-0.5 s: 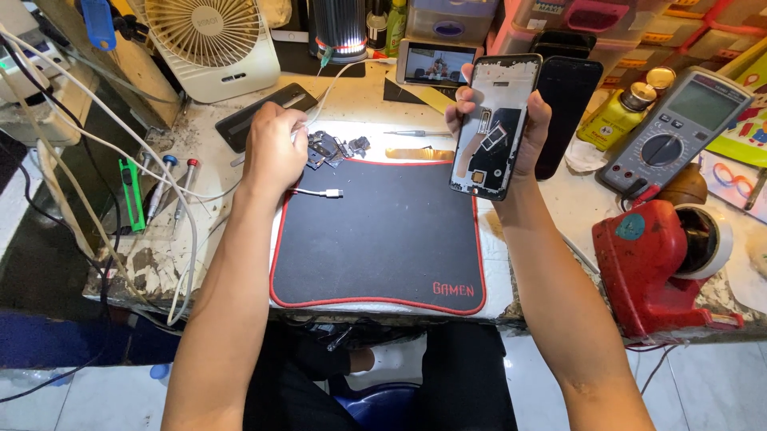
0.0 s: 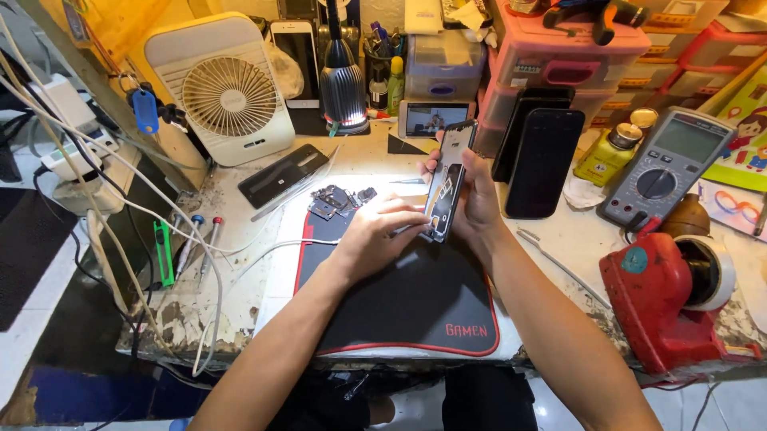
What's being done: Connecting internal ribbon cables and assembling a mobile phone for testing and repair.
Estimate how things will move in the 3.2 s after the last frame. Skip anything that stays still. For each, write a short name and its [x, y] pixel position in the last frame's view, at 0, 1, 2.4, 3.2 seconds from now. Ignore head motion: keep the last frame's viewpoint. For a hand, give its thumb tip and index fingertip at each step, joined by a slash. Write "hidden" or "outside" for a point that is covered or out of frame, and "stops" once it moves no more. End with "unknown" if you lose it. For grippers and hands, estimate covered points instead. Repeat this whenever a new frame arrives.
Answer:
opened smartphone body with orange ribbon cable: [448, 182] [442, 191] [428, 260] [428, 260]
left hand: [427, 225]/[428, 222] [363, 205]/[361, 207] [326, 185]/[326, 189] [322, 178]/[329, 178]
right hand: [468, 149]/[437, 135] [439, 171]/[433, 138] [400, 243]/[397, 215] [422, 204]/[423, 208]

